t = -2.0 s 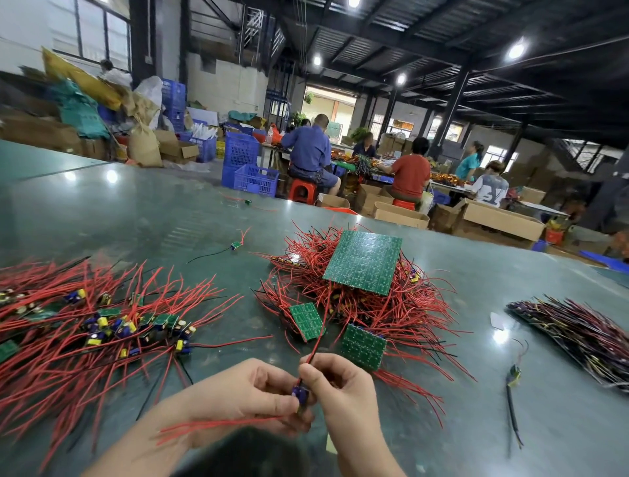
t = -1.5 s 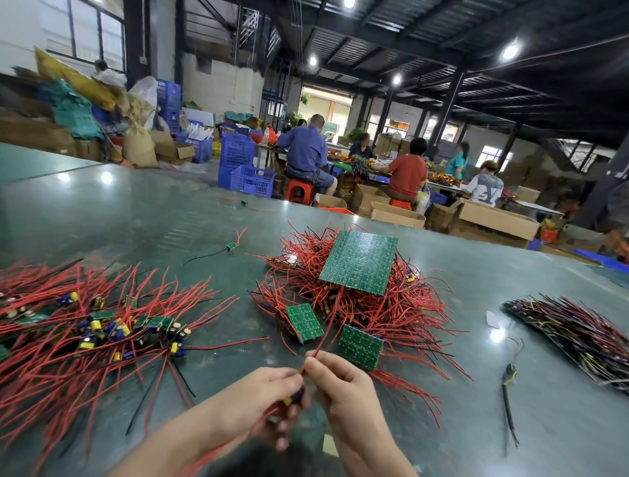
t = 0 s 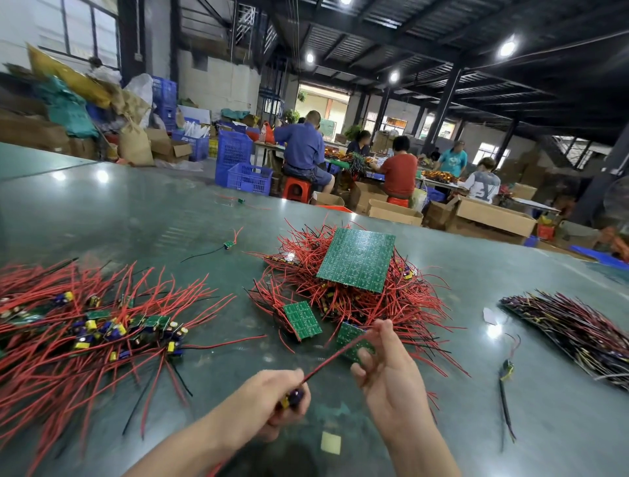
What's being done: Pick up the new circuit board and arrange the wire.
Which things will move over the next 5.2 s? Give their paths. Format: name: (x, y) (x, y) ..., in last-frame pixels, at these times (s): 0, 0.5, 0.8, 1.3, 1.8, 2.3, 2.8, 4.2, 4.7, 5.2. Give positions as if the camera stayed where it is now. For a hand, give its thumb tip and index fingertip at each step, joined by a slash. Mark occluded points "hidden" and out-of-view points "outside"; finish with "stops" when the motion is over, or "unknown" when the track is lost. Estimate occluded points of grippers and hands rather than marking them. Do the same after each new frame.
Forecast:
small wired circuit module: (292, 397) (276, 329) (307, 361) (309, 377) (298, 385) (276, 375) (214, 331) hidden hidden hidden
green circuit board panel with red wires: (354, 340) (354, 340) (354, 340) (354, 340) (354, 340) (354, 340) (354, 340) (318, 324) (282, 348) (275, 338)
left hand: (308, 372)/(302, 414) (276, 349)/(282, 326) (300, 381)/(311, 352) (313, 397)/(312, 384) (313, 394)/(309, 382) (299, 375)/(296, 382) (249, 320)/(241, 333) (293, 368)/(290, 341) (273, 345)/(279, 344) (264, 338)/(271, 333)
right hand: (381, 321)/(369, 322) (304, 352)/(302, 335) (325, 340)/(312, 347) (310, 354)/(306, 361) (316, 353)/(319, 369) (356, 333)/(349, 338) (385, 320)/(371, 326) (334, 340)/(330, 313) (307, 321)/(310, 310) (302, 349)/(307, 336)

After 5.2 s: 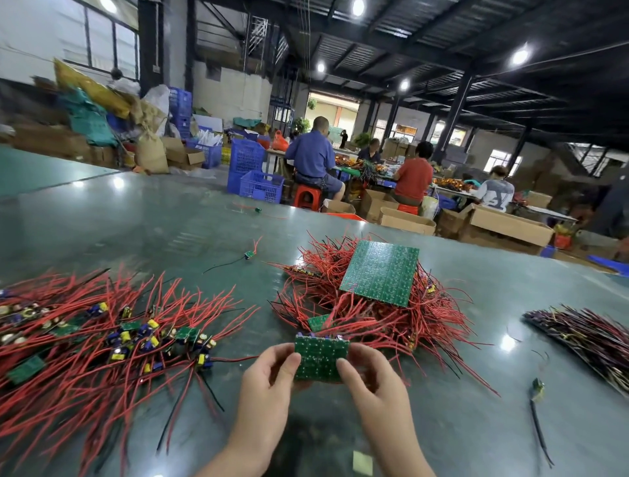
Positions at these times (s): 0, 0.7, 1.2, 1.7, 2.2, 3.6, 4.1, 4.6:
green circuit board panel with red wires: (320, 359) (322, 380) (320, 381) (314, 374) (286, 360) hidden (293, 355) (293, 355)
left hand: (296, 353)/(303, 348) (327, 398)/(321, 368) (323, 398)/(319, 372) (321, 388)/(317, 368) (304, 370)/(293, 342) (330, 386)/(330, 374) (326, 386)/(337, 382) (327, 386)/(335, 377)
right hand: (334, 366)/(339, 353) (337, 384)/(331, 365) (332, 384)/(332, 374) (328, 379)/(332, 366) (365, 362)/(365, 352) (329, 379)/(332, 372) unknown

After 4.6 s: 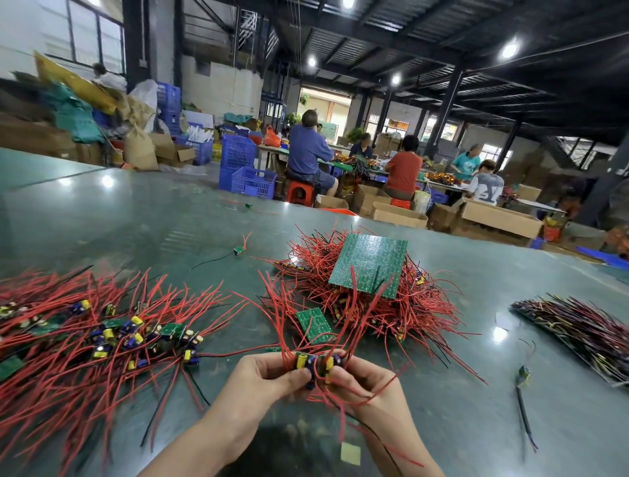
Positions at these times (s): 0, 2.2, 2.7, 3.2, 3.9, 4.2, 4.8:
small green circuit board strip with wires: (305, 362) (274, 412) stops
small wired circuit module: hidden (314, 369) (316, 374) (318, 379) (332, 384) (331, 376) (342, 378)
right hand: (313, 353)/(310, 345) (319, 383)/(311, 375) unknown

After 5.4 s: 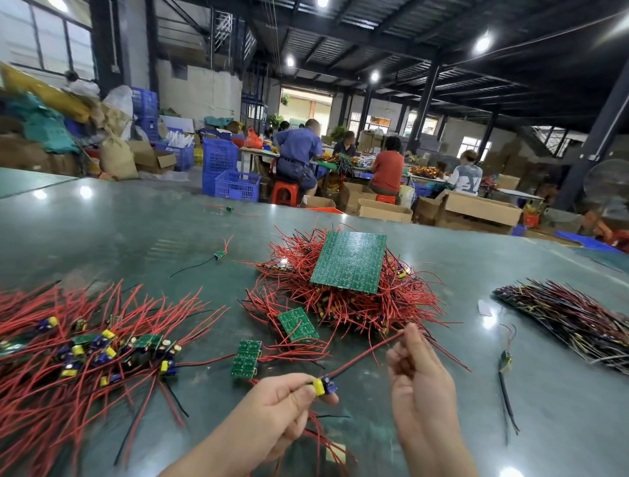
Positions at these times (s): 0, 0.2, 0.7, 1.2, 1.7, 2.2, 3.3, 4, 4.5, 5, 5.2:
small wired circuit module: (323, 387) (314, 384) (313, 392) (302, 366) (301, 367) (309, 374) (127, 352) stops
small wired circuit module: hidden hidden hidden hidden (291, 402) (291, 402) (292, 404) (309, 378) (302, 372) (290, 364) (303, 374)
left hand: (315, 385)/(338, 396) (306, 383)/(327, 393) (305, 389)/(293, 400) (299, 371)/(285, 386) (297, 373)/(298, 376) (298, 373)/(305, 381) (237, 372)/(262, 369) (127, 365)/(159, 349) (312, 404)/(311, 369) (299, 383)/(309, 375) (310, 397)/(319, 398)
right hand: (403, 331)/(399, 327) (402, 330)/(400, 330) (406, 323)/(400, 331) (302, 370)/(304, 365) (299, 365)/(306, 367) (347, 345)/(336, 340) (293, 393)/(281, 385) (307, 379)/(291, 370) (305, 376)/(300, 365) (299, 374)/(285, 360) (312, 361)/(303, 362)

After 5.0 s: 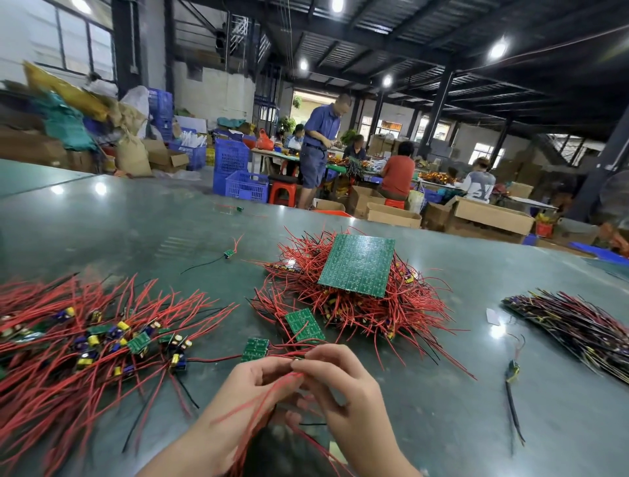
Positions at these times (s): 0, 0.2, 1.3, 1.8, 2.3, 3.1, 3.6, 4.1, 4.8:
small wired circuit module: (298, 363) (310, 372) (311, 369) (273, 374) (280, 395) (288, 397) (284, 394) (278, 389) (270, 382)
left hand: (306, 382)/(316, 375) (316, 396)/(325, 398) (308, 368)/(310, 388) (294, 366)/(299, 371) (307, 383)/(303, 395) (313, 390)/(322, 405) (314, 392)/(315, 395) (313, 386)/(305, 399) (302, 373)/(301, 383)
right hand: (306, 373)/(292, 359) (319, 361)/(310, 362) (314, 368)/(313, 369) (305, 383)/(290, 365) (338, 351)/(307, 357) (328, 354)/(304, 374) (337, 354)/(317, 373) (304, 371)/(310, 384) (359, 343)/(345, 343)

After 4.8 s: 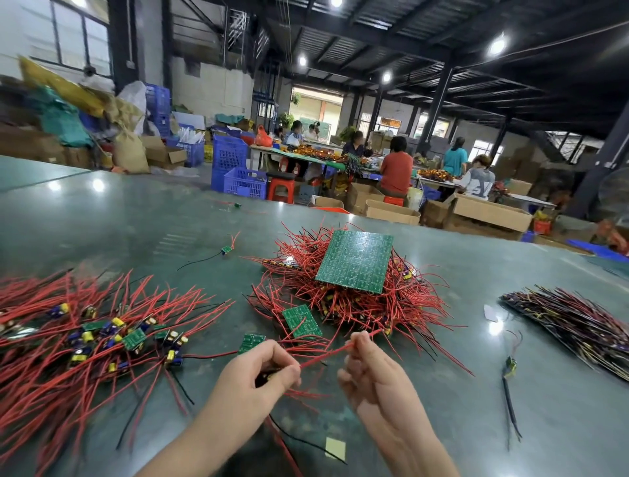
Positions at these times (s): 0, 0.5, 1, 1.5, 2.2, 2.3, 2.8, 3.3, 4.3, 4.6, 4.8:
small wired circuit module: (265, 377) (317, 361) (311, 367) (303, 373) (315, 369) (330, 358) (322, 359) (296, 368) (151, 326) (111, 315) (111, 315)
left hand: (298, 369)/(297, 378) (298, 376)/(304, 368) (309, 372)/(318, 401) (298, 377)/(290, 381) (285, 381)/(283, 388) (287, 374)/(290, 375) (292, 369)/(280, 349) (301, 375)/(311, 358) (148, 307)/(129, 267) (273, 362)/(270, 326) (282, 383)/(250, 366)
right hand: (355, 338)/(342, 338) (320, 353)/(312, 354) (306, 371)/(303, 368) (303, 375)/(295, 367) (313, 365)/(304, 367) (329, 354)/(319, 356) (319, 361)/(318, 344) (328, 346)/(312, 362) (371, 344)/(347, 340) (353, 351)/(336, 347) (327, 361)/(312, 360)

